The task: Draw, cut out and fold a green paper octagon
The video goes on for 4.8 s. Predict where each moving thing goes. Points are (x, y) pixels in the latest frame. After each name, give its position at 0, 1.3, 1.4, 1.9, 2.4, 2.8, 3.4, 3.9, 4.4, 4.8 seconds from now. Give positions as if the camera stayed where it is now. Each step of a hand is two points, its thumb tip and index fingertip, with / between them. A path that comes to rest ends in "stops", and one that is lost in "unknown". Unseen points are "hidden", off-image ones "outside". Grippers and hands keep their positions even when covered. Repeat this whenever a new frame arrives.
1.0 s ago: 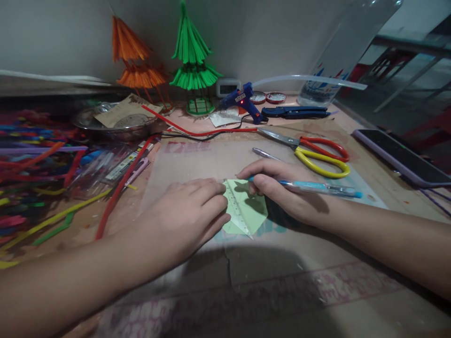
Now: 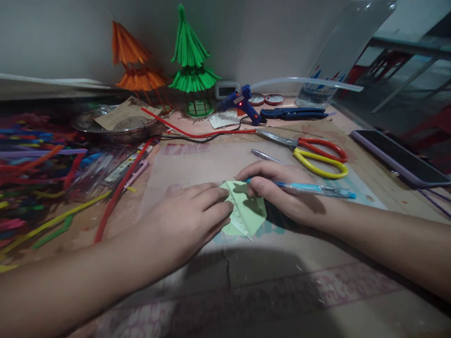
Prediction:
light blue mechanical pencil: (302, 188) (301, 188) (300, 187) (298, 188) (292, 191) (292, 191) (295, 192) (294, 193) (288, 194) (286, 179)
left hand: (227, 217)/(229, 214) (224, 217)/(229, 214) (224, 218)/(229, 215) (222, 218)/(228, 215) (219, 217)/(228, 216) (219, 218)/(228, 216) (220, 212)/(225, 218) (218, 212)/(223, 220) (219, 214)/(225, 218) (216, 219)/(223, 218)
right hand: (246, 180)/(236, 182) (246, 180)/(236, 181) (246, 180)/(236, 180) (246, 182)/(240, 178) (246, 186)/(246, 181) (246, 187)/(245, 181) (245, 187)/(243, 176) (245, 188)/(242, 177) (243, 189)/(241, 179) (242, 185)/(243, 185)

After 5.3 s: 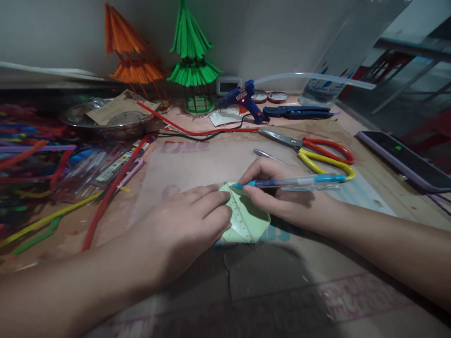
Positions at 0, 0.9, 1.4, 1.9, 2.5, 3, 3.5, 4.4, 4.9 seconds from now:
green paper octagon: (242, 213) (242, 213) (242, 213) (242, 213) (242, 213) (244, 211) (243, 209) (249, 206) (248, 202)
clear plastic triangle ruler: (235, 219) (235, 218) (235, 218) (227, 224) (204, 205) (190, 191) stops
light blue mechanical pencil: (288, 183) (286, 183) (286, 183) (286, 181) (283, 182) (292, 176) (319, 175) (293, 183) (304, 183)
left hand: (216, 223)/(223, 223) (216, 221)/(221, 222) (218, 221)/(221, 223) (223, 231)/(216, 228) (203, 209)/(192, 215) (227, 223)/(227, 214) (249, 257)/(250, 226) (267, 256)/(248, 222) (248, 235)/(249, 237)
right hand: (243, 191)/(245, 189) (242, 190)/(244, 190) (242, 190)/(244, 191) (243, 188)/(244, 190) (243, 190)/(245, 190) (253, 171)/(247, 164) (262, 157)/(257, 155) (252, 167)/(243, 166) (259, 158)/(246, 161)

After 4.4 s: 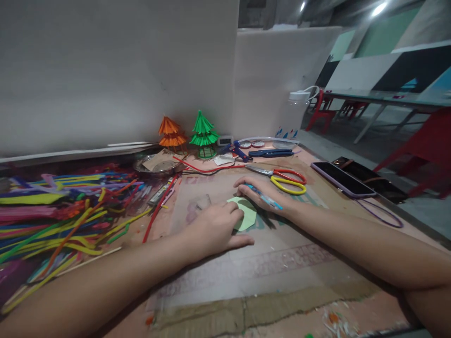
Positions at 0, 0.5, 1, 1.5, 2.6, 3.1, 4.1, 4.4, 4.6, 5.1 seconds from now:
green paper octagon: (240, 213) (239, 211) (246, 221) (245, 223) (246, 223) (249, 227) stops
light blue mechanical pencil: (263, 195) (268, 194) (271, 191) (266, 183) (262, 183) (265, 195) (261, 189) stops
left hand: (252, 241)/(240, 222) (239, 229)/(241, 231) (238, 243)/(239, 232) (237, 245)/(237, 233) (236, 245)/(237, 233) (237, 244)/(240, 235) stops
right hand: (238, 187)/(234, 188) (240, 182)/(236, 185) (239, 194)/(245, 191) (241, 195)/(250, 196) (240, 195)/(250, 196) (235, 199)/(238, 198) (236, 201)/(244, 201) stops

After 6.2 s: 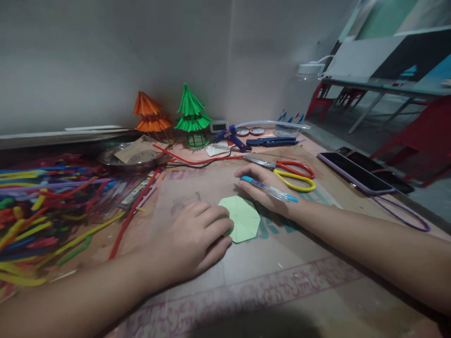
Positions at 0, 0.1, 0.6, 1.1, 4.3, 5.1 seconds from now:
green paper octagon: (240, 219) (240, 220) (233, 224) (214, 216) (214, 216) (226, 217)
light blue mechanical pencil: (266, 188) (262, 193) (228, 173) (227, 178) stops
clear plastic pen packet: (126, 191) (126, 191) (126, 191) (134, 193) (112, 197) (141, 180)
left hand: (229, 237)/(233, 228) (229, 238)/(236, 221) (233, 241)/(236, 223) (148, 179)/(147, 172) (120, 184)/(110, 184) (143, 181)/(139, 172)
right hand: (239, 184)/(236, 177) (237, 186)/(234, 177) (242, 180)/(246, 183) (247, 177)/(244, 179) (149, 253)/(144, 258) (153, 222)/(140, 220)

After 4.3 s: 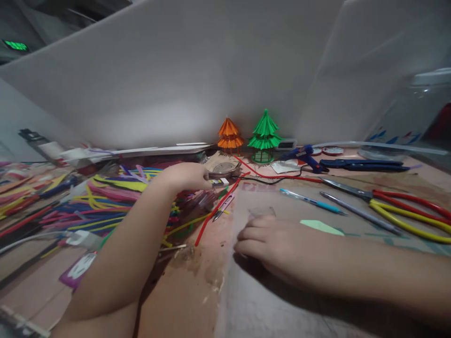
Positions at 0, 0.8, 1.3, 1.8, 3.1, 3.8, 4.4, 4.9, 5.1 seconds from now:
green paper octagon: (322, 227) (340, 238) (352, 245) (339, 244) (332, 241) (338, 244) (340, 244) (345, 244) (349, 244)
tiny eraser: hidden hidden (326, 208) (321, 229) (316, 246) (321, 236) (324, 232) (323, 224) (320, 232)
clear plastic pen packet: (204, 196) (219, 187) (211, 198) stops
left hand: (211, 188)/(203, 187) (221, 188)/(218, 179) (318, 273)/(324, 270) (312, 275)/(317, 265) (313, 272)/(318, 265) (313, 273)/(317, 264) (313, 272)/(316, 264) (318, 268)/(322, 263) (319, 270)/(322, 264)
right hand: (240, 251)/(234, 254) (243, 225)/(232, 220) (329, 207)/(314, 203) (326, 233)/(317, 231) (324, 241)/(321, 245) (328, 239)/(326, 245) (331, 235)/(327, 239) (327, 226)/(321, 223) (327, 234)/(322, 232)

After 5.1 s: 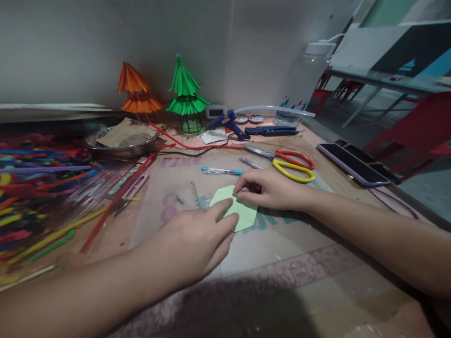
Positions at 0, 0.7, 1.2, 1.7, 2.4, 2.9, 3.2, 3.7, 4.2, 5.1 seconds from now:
tiny eraser: (235, 195) (238, 195) (238, 197) (239, 194) (246, 187) (245, 190) (245, 191) (243, 194) (241, 189) (231, 202)
right hand: (239, 196)/(237, 195) (244, 196)/(244, 194) (241, 197)/(243, 195) (243, 197)/(244, 195) (245, 187)/(245, 185) (250, 193)/(248, 190) (251, 193)/(250, 192) (250, 197)/(247, 195) (245, 192)/(244, 189) (235, 196)/(231, 199)

